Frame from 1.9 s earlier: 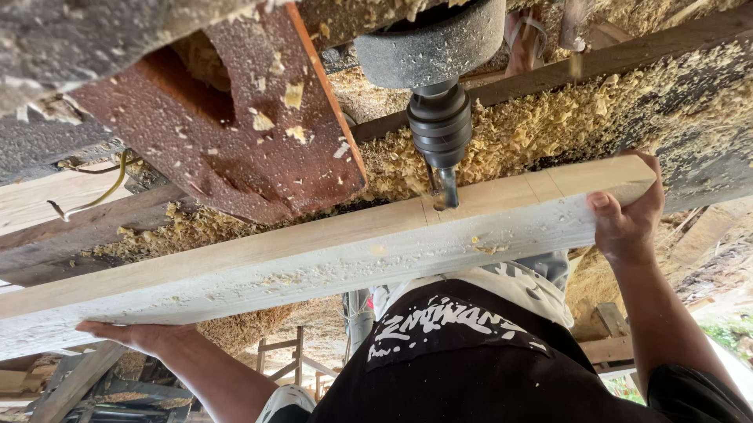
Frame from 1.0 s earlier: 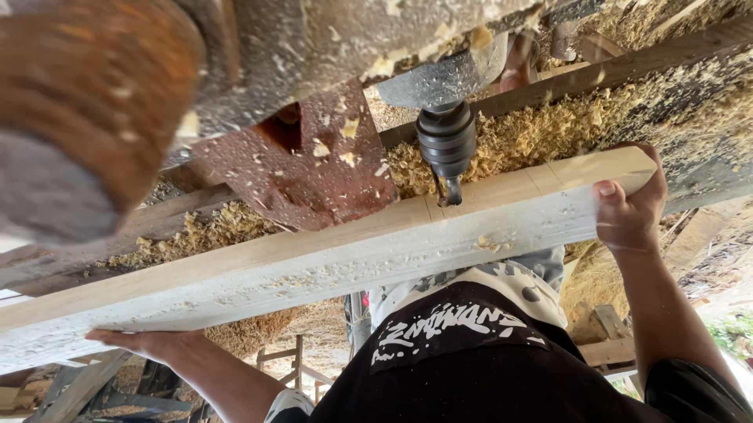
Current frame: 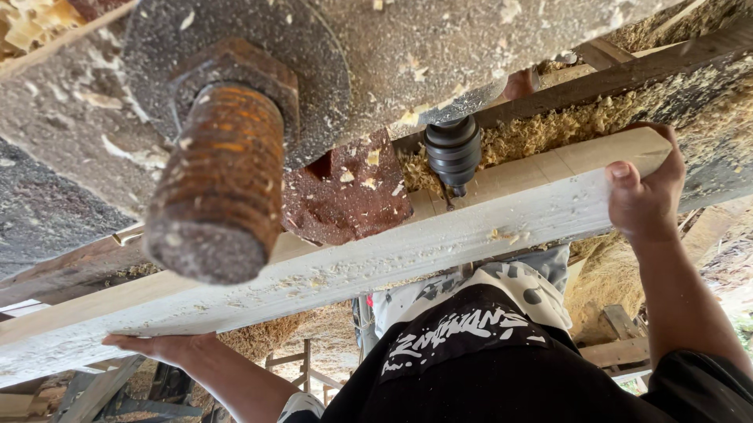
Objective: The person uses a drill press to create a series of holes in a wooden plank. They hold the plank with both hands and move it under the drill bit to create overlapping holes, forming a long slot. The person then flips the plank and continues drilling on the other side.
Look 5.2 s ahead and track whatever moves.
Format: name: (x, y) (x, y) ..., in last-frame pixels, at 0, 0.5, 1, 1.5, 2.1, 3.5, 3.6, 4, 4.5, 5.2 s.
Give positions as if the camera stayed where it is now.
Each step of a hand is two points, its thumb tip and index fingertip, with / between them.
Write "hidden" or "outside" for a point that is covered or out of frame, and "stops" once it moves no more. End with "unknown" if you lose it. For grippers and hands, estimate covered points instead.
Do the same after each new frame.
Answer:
long pale wooden plank: (332, 261) (329, 254) (343, 270) (342, 275) (333, 281) (315, 267) (315, 266) (310, 260) (311, 257) (327, 247)
left hand: (111, 350)/(117, 319) (105, 340)/(116, 308) (135, 348)/(128, 321) (136, 355)/(131, 326) (133, 340)/(128, 322) (113, 357)/(117, 325) (112, 356)/(117, 322) (101, 347)/(109, 317) (99, 349)/(109, 321) (108, 322)/(111, 295)
right hand: (616, 166)/(625, 146) (609, 160)/(620, 148) (607, 185)/(616, 169) (591, 197)/(600, 185) (580, 202)/(588, 193) (584, 186)/(587, 171) (588, 185)/(591, 163) (589, 176)/(594, 150) (591, 157)/(598, 136) (604, 152)/(615, 137)

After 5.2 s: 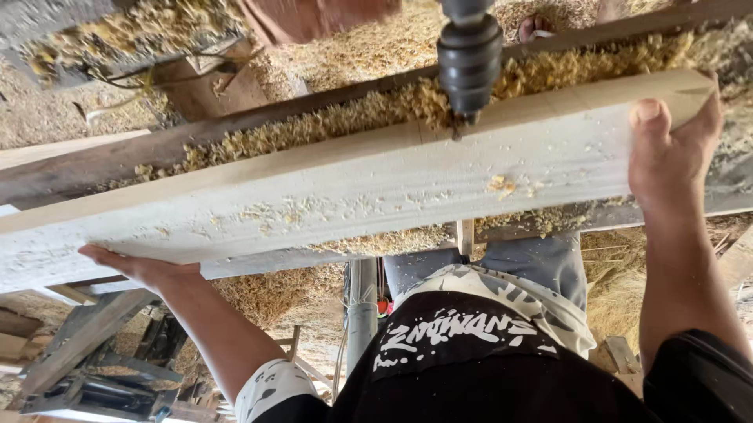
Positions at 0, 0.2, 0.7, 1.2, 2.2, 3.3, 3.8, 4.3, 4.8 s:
long pale wooden plank: (322, 202) (322, 214) (322, 229) (310, 232) (292, 223) (291, 214) (286, 209) (288, 205) (290, 196)
left hand: (85, 264)/(98, 243) (84, 277)/(95, 257) (93, 294)/(99, 270) (73, 296)/(86, 265) (67, 294)/(89, 269) (60, 299)/(81, 265) (55, 297)/(77, 264) (44, 291)/(72, 255) (81, 255)/(93, 251)
right hand: (651, 99)/(663, 95) (625, 120)/(635, 115) (604, 155)/(607, 155) (593, 174)/(600, 156) (592, 140)/(597, 125) (615, 111)/(617, 102) (618, 92)/(624, 82) (618, 80)/(623, 78) (581, 103)/(612, 72)

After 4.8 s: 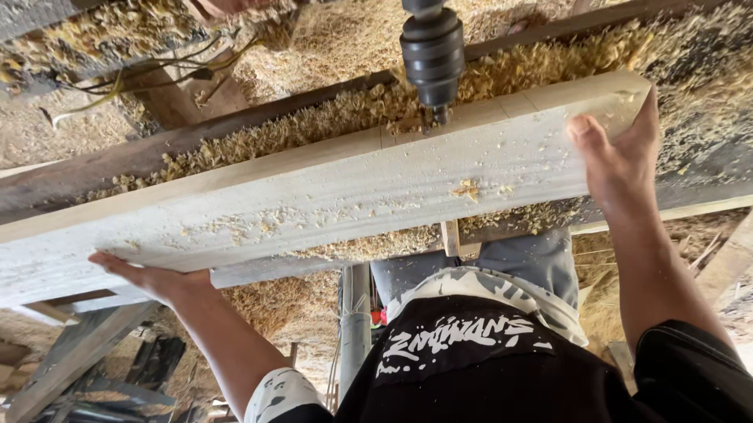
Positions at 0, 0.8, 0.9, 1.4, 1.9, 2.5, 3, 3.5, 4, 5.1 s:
long pale wooden plank: (296, 209) (301, 234) (298, 233) (292, 234) (284, 235) (273, 225) (270, 220) (266, 217) (265, 213) (271, 196)
left hand: (93, 266)/(104, 261) (107, 290)/(116, 272) (104, 286)/(115, 269) (94, 287)/(110, 267) (90, 301)/(101, 276) (87, 291)/(106, 265) (80, 288)/(102, 262) (77, 287)/(99, 266) (69, 281)/(94, 266) (94, 255)/(107, 253)
right hand: (576, 121)/(605, 91) (554, 172)/(572, 149) (550, 180)/(570, 155) (544, 181)/(563, 161) (546, 173)/(566, 144) (552, 152)/(571, 128) (551, 137)/(570, 120) (553, 121)/(575, 100) (567, 105)/(581, 92) (574, 96)/(592, 78)

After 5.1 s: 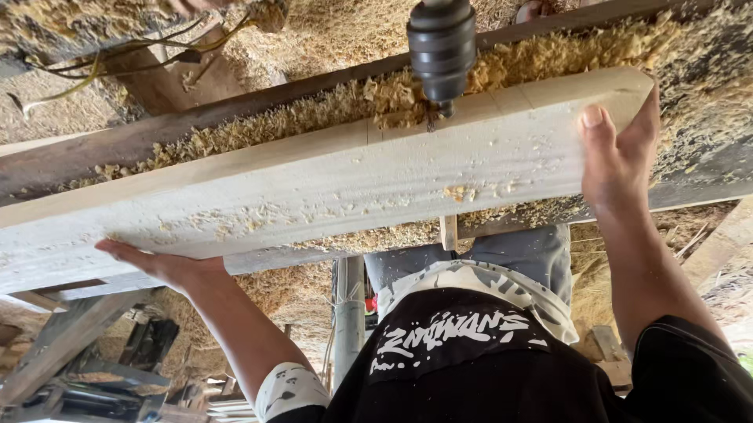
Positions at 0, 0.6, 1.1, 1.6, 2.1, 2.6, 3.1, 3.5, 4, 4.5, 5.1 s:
long pale wooden plank: (286, 202) (295, 229) (285, 226) (281, 225) (275, 222) (270, 215) (263, 209) (262, 207) (260, 201) (265, 203) (277, 222)
left hand: (107, 257)/(116, 252) (134, 275)/(140, 258) (115, 274)/(124, 255) (115, 277)/(133, 257) (109, 282)/(122, 262) (106, 277)/(123, 258) (100, 275)/(118, 256) (98, 275)/(117, 249) (94, 277)/(113, 252) (91, 260)/(108, 240) (112, 269)/(124, 248)
right hand: (591, 112)/(607, 92) (563, 176)/(575, 160) (546, 178)/(557, 154) (555, 162)/(559, 141) (560, 154)/(567, 126) (562, 133)/(565, 118) (569, 116)/(571, 102) (571, 109)/(573, 106) (577, 83)/(574, 75) (562, 96)/(560, 92) (561, 160)/(553, 155)

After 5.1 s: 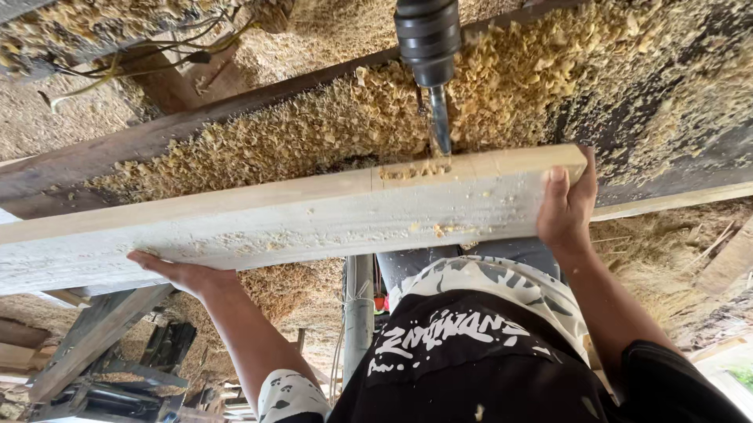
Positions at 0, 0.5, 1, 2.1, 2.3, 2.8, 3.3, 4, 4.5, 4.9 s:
long pale wooden plank: (287, 226) (280, 230) (276, 226) (259, 215) (259, 214) (256, 208) (251, 201) (245, 195) (242, 193) (249, 198)
left hand: (133, 269)/(143, 248) (132, 270)/(147, 251) (119, 270)/(130, 250) (114, 270)/(129, 248) (113, 270)/(127, 249) (108, 270)/(123, 248) (103, 266)/(122, 246) (93, 266)/(115, 250) (89, 263)/(112, 250) (96, 264)/(121, 226)
right hand: (561, 168)/(554, 163) (541, 173)/(540, 162) (546, 171)/(542, 161) (540, 147)/(543, 134) (544, 144)/(546, 133) (550, 126)/(552, 115) (556, 109)/(555, 102) (559, 92)/(555, 91) (562, 74)/(559, 77) (555, 79)/(552, 73)

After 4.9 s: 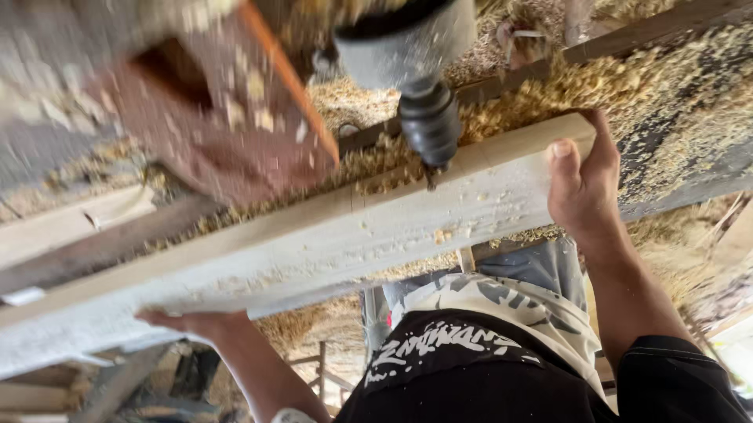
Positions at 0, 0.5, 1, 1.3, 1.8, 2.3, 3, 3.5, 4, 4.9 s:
long pale wooden plank: (282, 257) (288, 255) (294, 264) (286, 265) (275, 261) (272, 250) (273, 258) (269, 255) (265, 252) (257, 253)
left hand: (141, 324)/(155, 279) (138, 310)/(138, 288) (140, 311)/(153, 288) (136, 320)/(146, 295) (126, 318)/(140, 293) (133, 313)/(137, 291) (131, 319)/(137, 279) (124, 318)/(137, 290) (127, 315)/(134, 290) (117, 321)/(133, 292)
right hand: (565, 141)/(559, 123) (568, 157)/(564, 135) (545, 207)/(546, 188) (536, 205)/(542, 177) (520, 205)/(524, 178) (521, 198)/(528, 173) (514, 207)/(522, 176) (521, 192)/(527, 165) (524, 177)/(531, 152) (527, 154)/(535, 127)

